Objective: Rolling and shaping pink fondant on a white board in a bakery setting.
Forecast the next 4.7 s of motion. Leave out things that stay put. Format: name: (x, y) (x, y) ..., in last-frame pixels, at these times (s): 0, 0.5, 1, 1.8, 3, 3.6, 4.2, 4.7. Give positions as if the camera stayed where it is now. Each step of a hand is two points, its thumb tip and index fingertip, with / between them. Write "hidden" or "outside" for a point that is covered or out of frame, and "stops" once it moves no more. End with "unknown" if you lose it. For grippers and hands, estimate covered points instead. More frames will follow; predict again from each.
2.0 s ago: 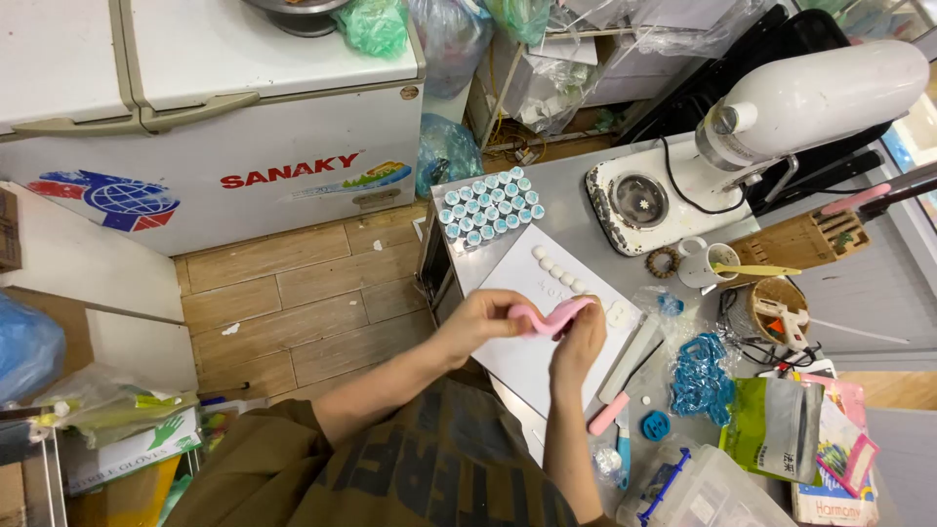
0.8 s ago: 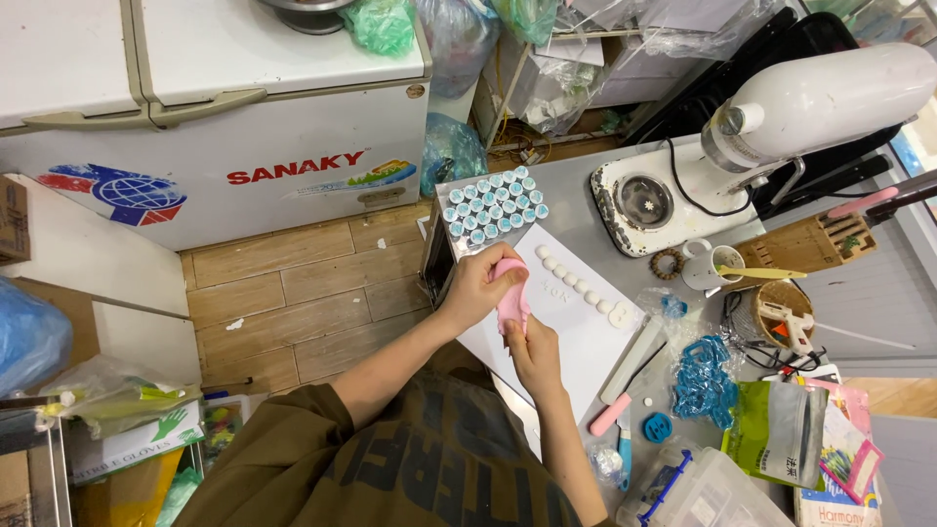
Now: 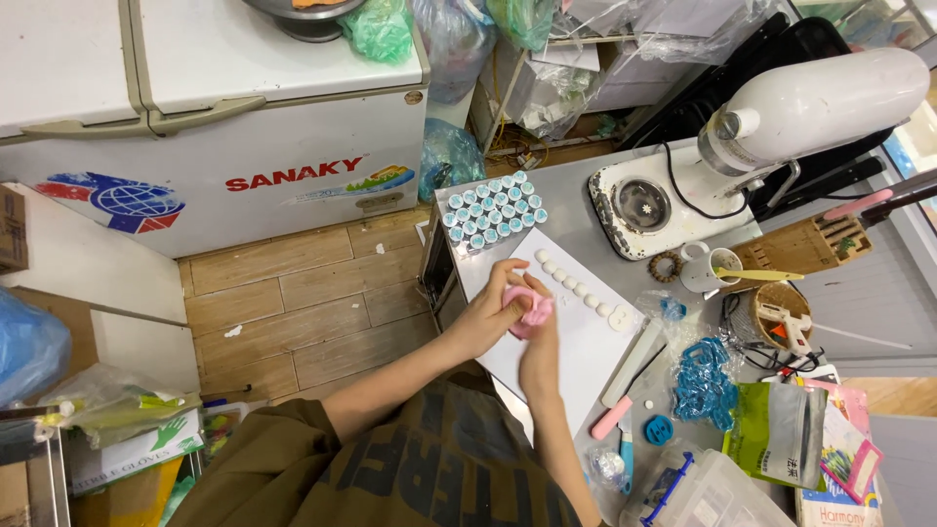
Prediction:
pink fondant lump: (530, 309) (533, 313) (501, 299) (529, 352) (537, 338) (520, 316) (526, 319) (535, 322)
left hand: (530, 298)/(526, 264) (536, 298)/(539, 310) (507, 259)/(511, 266) (531, 345)/(538, 309) (535, 341)/(559, 321) (521, 311)/(519, 309) (516, 281)/(520, 293) (528, 315)/(524, 312)
right hand: (549, 303)/(528, 281) (515, 329)/(511, 333) (508, 341)/(512, 359) (551, 332)/(492, 328) (521, 339)/(528, 311) (511, 332)/(517, 329) (568, 330)/(561, 331) (527, 331)/(527, 284)

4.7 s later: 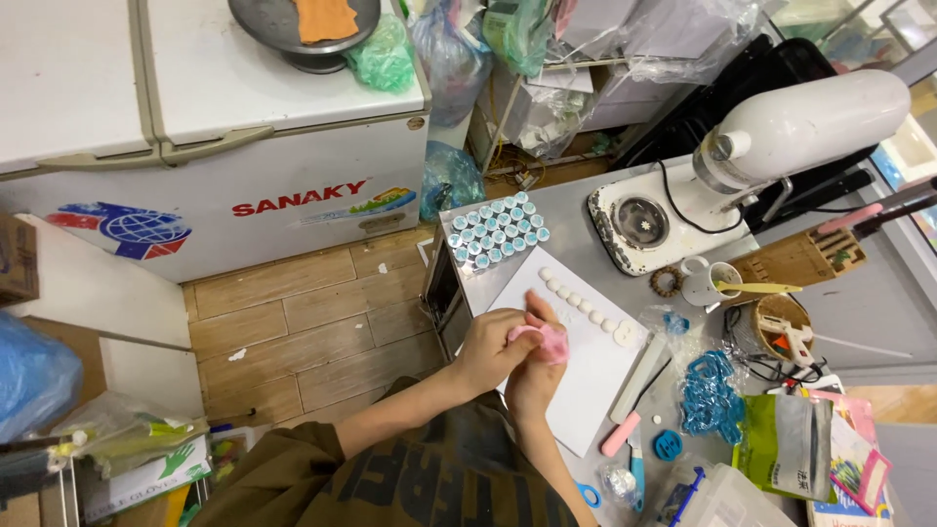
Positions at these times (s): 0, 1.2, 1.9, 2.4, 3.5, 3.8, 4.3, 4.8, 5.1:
pink fondant lump: (548, 341) (601, 450) (592, 457) (626, 479) (703, 526) (628, 505) (600, 488) (621, 491) (644, 508)
left hand: (541, 334)/(536, 331) (590, 452)/(639, 446) (592, 443)/(598, 436) (615, 475)/(622, 448) outside (618, 505)/(644, 495) (605, 490)/(607, 479) (598, 490)/(590, 475) (618, 513)/(606, 466)
right hand: (540, 351)/(538, 304) (611, 432)/(582, 452) (579, 481)/(581, 474) (664, 519)/(633, 454) outside/(713, 523) outside/(595, 470) (578, 501)/(588, 497) (702, 507)/(665, 473) (628, 510)/(614, 452)

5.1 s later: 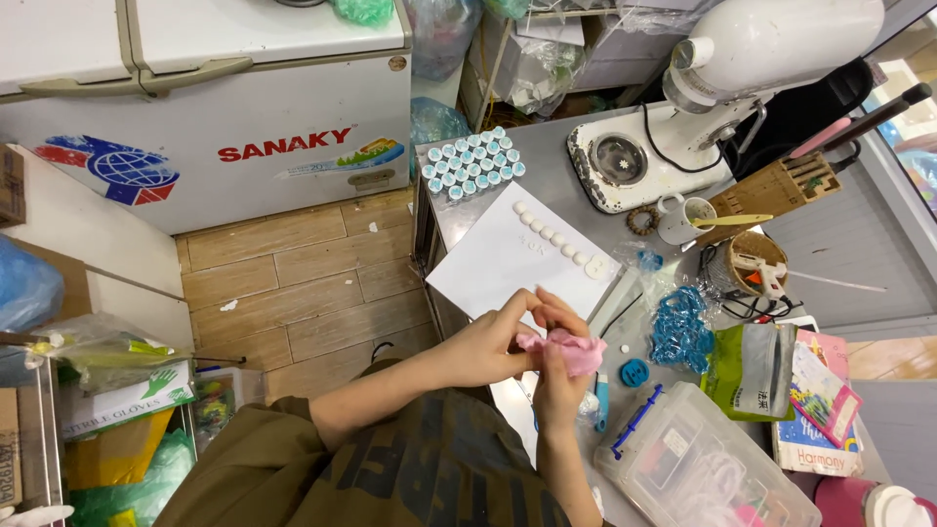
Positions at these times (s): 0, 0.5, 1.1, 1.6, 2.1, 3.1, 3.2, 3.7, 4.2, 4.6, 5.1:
pink fondant lump: (571, 351) (525, 359) (510, 308) (529, 310) (550, 307) (496, 300) (492, 290) (437, 282) (460, 264) (510, 273) (536, 325)
left hand: (548, 358)/(540, 320) (530, 350)/(570, 337) (506, 314)/(511, 291) (510, 298)/(527, 318) (536, 315)/(520, 339) (489, 303)/(489, 300) (488, 291)/(486, 302) (434, 262)/(440, 309) (452, 275)/(444, 288) (495, 288)/(493, 301) (534, 339)/(526, 352)
right hand: (550, 341)/(548, 308) (549, 330)/(521, 293) (525, 347)/(555, 289) (517, 314)/(517, 287) (532, 301)/(538, 283) (484, 307)/(489, 282) (474, 287)/(488, 266) (424, 286)/(423, 245) (451, 250)/(446, 242) (507, 268)/(505, 255) (525, 342)/(546, 268)

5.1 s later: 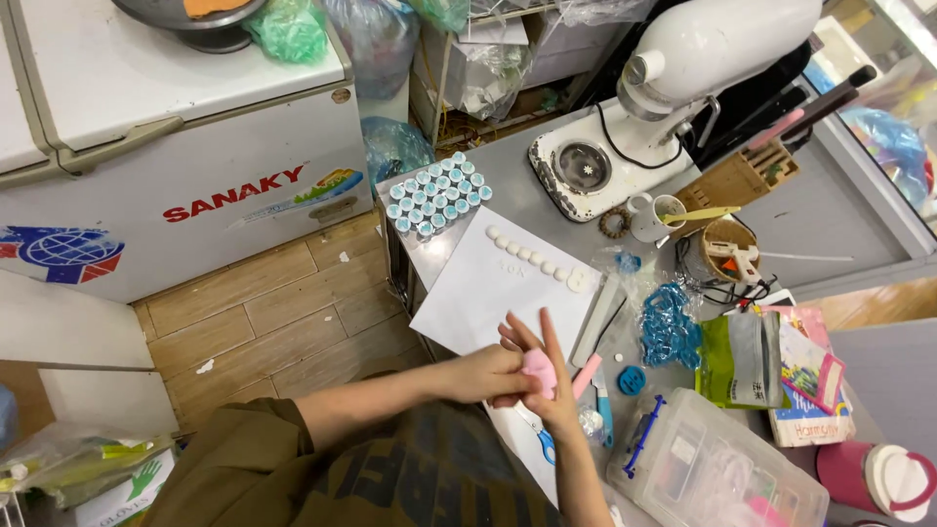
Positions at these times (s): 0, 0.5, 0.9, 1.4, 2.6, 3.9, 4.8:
pink fondant lump: (539, 372) (578, 382) (589, 348) (554, 360) (588, 374) (545, 356) (471, 320)
left hand: (538, 384)/(531, 396) (563, 394)/(546, 410) (560, 370)/(553, 379) (562, 390)/(550, 363) (556, 410)/(535, 391) (504, 352)/(509, 334) (465, 285)/(468, 327)
right hand: (532, 400)/(541, 309) (628, 351)/(584, 374) (662, 364)/(589, 338) (557, 387)/(577, 308) (700, 340)/(651, 353) (577, 332)/(550, 354) (494, 357)/(502, 326)

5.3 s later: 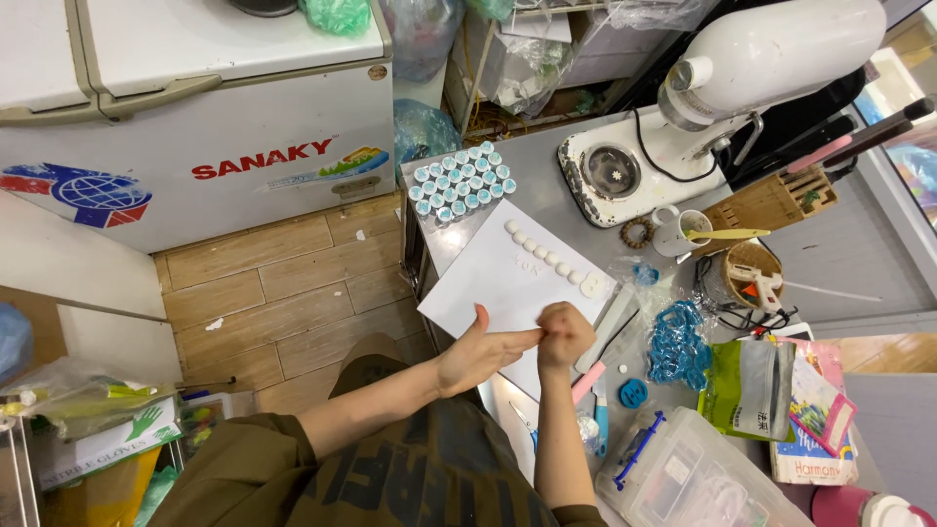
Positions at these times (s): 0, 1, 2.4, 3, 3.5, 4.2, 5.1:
pink fondant lump: (558, 328) (469, 309) (466, 303) (470, 302) (472, 301) (535, 344) (490, 315)
left hand: (475, 307)/(534, 333) (458, 273)/(472, 311) (451, 256)/(463, 301) (481, 305)/(524, 329) (463, 270)/(496, 282) (467, 326)/(520, 328) (484, 276)/(502, 297)
right hand: (558, 316)/(547, 327) (467, 362)/(480, 333) (483, 365)/(499, 337) (541, 315)/(539, 323) (450, 377)/(481, 321) (512, 332)/(529, 316) (510, 377)/(531, 336)

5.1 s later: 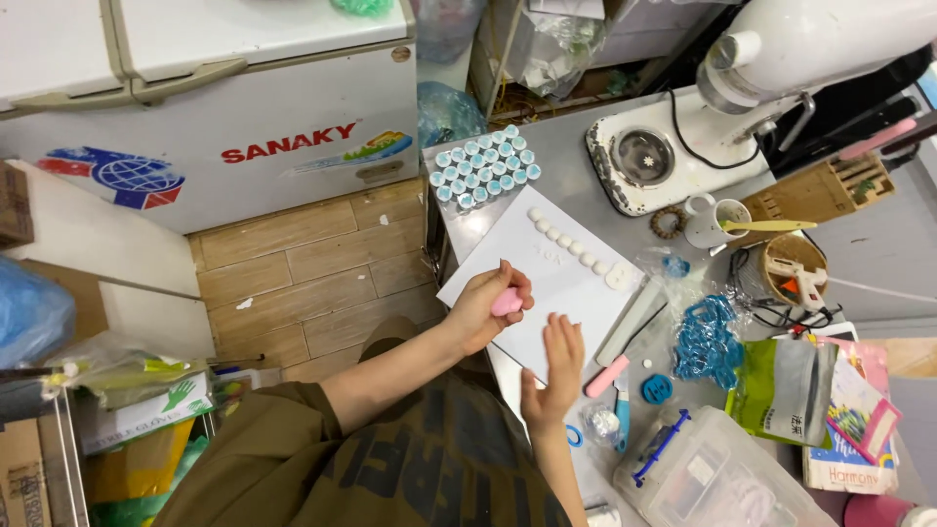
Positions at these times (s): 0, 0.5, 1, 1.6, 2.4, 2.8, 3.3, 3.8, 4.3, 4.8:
pink fondant lump: (507, 302) (537, 301) (615, 327) (564, 334) (574, 299) (614, 324) (577, 323) (518, 281) (537, 306) (609, 345)
left hand: (502, 262)/(519, 284) (510, 291)/(553, 294) (515, 379)/(563, 299) (522, 307)/(555, 295) (579, 258)/(573, 302) (572, 322)/(601, 303) (551, 321)/(564, 310) (543, 277)/(548, 287) (526, 278)/(552, 312) (542, 343)/(566, 344)
right hand: (524, 367)/(547, 326) (514, 335)/(540, 310) (628, 335)/(640, 305) (582, 340)/(559, 322) (580, 363)/(605, 345) (612, 313)/(613, 303) (612, 328)/(572, 325) (556, 347)/(599, 316) (512, 338)/(548, 308) (639, 339)/(602, 345)

